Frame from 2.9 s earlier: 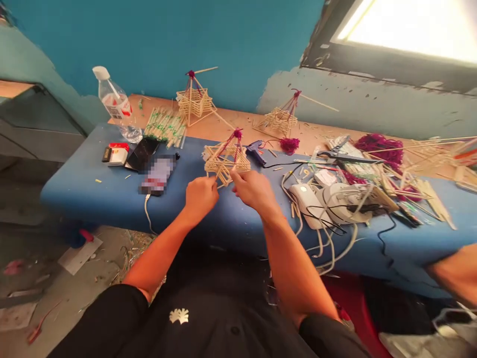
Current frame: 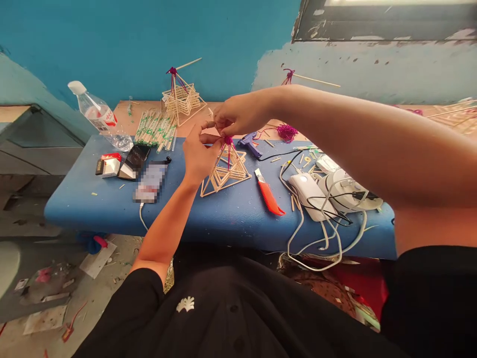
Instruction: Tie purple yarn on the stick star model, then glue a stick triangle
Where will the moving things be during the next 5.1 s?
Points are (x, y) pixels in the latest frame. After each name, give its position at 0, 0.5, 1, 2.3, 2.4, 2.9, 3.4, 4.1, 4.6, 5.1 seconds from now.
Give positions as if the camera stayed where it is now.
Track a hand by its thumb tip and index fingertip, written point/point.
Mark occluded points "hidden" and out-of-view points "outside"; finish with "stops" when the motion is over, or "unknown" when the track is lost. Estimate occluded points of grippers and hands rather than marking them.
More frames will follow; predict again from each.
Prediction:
stick star model with purple yarn: (225, 167) (225, 163) (224, 166) (225, 168) (226, 168) (224, 170) (217, 169) (212, 172) (220, 172) (217, 173)
left hand: (223, 140)/(217, 125) (222, 138)/(212, 126) (220, 141)/(211, 128) (220, 141)/(206, 128) (219, 142)/(205, 128) (221, 147)/(212, 131) (214, 152)/(205, 133) (206, 157)/(194, 133) (216, 157)/(204, 136) (211, 161)/(195, 144)
right hand: (222, 138)/(227, 138) (233, 140)/(227, 133) (226, 138)/(225, 139) (227, 142)/(218, 141) (229, 145)/(219, 144) (227, 147)/(218, 146) (220, 147)/(211, 148) (208, 152)/(205, 150) (215, 152)/(207, 151) (209, 158)/(208, 153)

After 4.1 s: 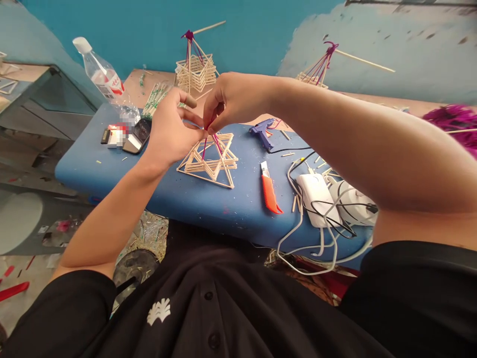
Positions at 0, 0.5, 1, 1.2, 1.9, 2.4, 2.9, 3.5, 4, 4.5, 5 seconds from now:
stick star model with purple yarn: (209, 156) (216, 157) (215, 158) (215, 158) (219, 158) (222, 162) (217, 155) (207, 155) (214, 104) (247, 68) (252, 81)
left hand: (205, 138)/(195, 109) (215, 140)/(203, 113) (210, 144)/(194, 121) (211, 144)/(193, 128) (218, 140)/(198, 132) (216, 138)/(201, 131) (212, 149)/(208, 142) (177, 177)/(179, 179) (170, 175)/(173, 179) (173, 174)/(175, 178) (176, 174)/(178, 177)
right hand: (209, 133)/(207, 131) (214, 134)/(208, 132) (209, 140)/(209, 135) (208, 141)/(208, 135) (213, 138)/(210, 137) (214, 137)/(212, 138) (214, 138)/(214, 137) (213, 136)/(205, 137) (239, 52)/(221, 64) (252, 26)/(255, 29) (258, 41)/(256, 48)

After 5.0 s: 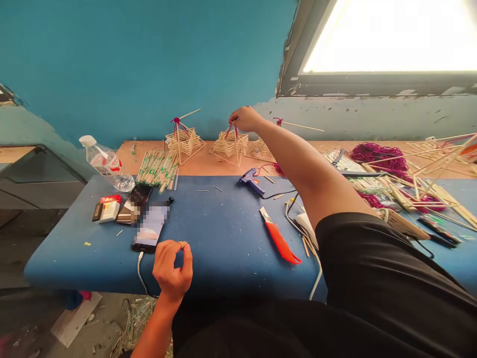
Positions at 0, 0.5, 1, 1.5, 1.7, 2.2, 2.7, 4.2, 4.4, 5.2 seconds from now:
left hand: (184, 244)/(188, 249) (171, 249)/(173, 251) (130, 222)/(121, 210) (152, 200)/(136, 189) (149, 200)/(133, 180) (103, 226)/(104, 214) (123, 205)/(125, 200) unknown

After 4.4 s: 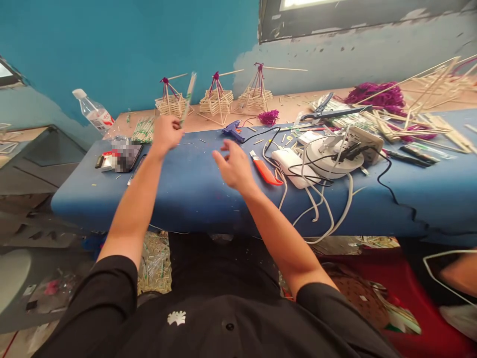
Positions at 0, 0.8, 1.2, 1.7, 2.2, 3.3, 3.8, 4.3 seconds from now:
pair of wooden chopsticks: hidden (203, 125) (189, 128) (183, 136) (201, 141) (201, 132) (202, 130) (220, 131)
clear plastic chopstick wrapper: hidden (203, 127) (198, 143) (207, 176) hidden hidden hidden hidden
right hand: (214, 150)/(219, 142) (197, 127)/(199, 137) (191, 145)/(195, 144) (201, 172)/(205, 176) unknown

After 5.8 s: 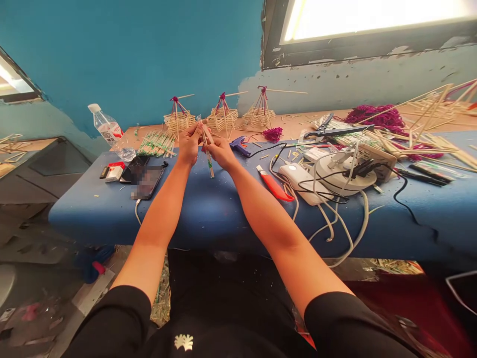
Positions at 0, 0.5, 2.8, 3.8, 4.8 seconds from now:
pair of wooden chopsticks: (209, 137) (231, 132) (217, 128) (219, 151) (223, 144)
pair of wooden chopsticks: (206, 147) (216, 155) (217, 134) (218, 153) (201, 140)
left hand: (205, 119)/(209, 127) (226, 152)/(220, 158) (231, 139)/(224, 150) (226, 130)/(226, 141) (204, 143)/(205, 144)
right hand: (202, 144)/(205, 150) (217, 124)/(214, 133) (214, 122)/(218, 134) (214, 122)/(210, 132) (217, 141)/(215, 146)

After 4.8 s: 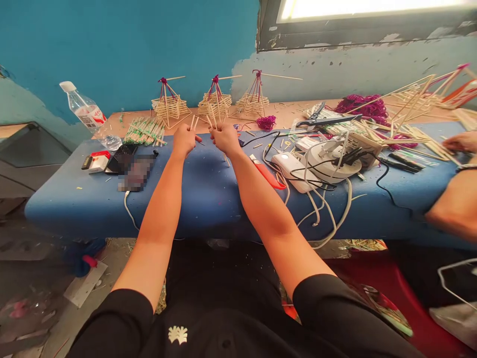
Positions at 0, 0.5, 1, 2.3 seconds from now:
pair of wooden chopsticks: (216, 132) (216, 140) (216, 146) (220, 153)
pair of wooden chopsticks: (192, 127) (196, 141) (193, 148) (191, 156)
left hand: (196, 131)/(197, 132) (197, 148)/(191, 143) (195, 144)/(191, 140) (177, 177)/(182, 171)

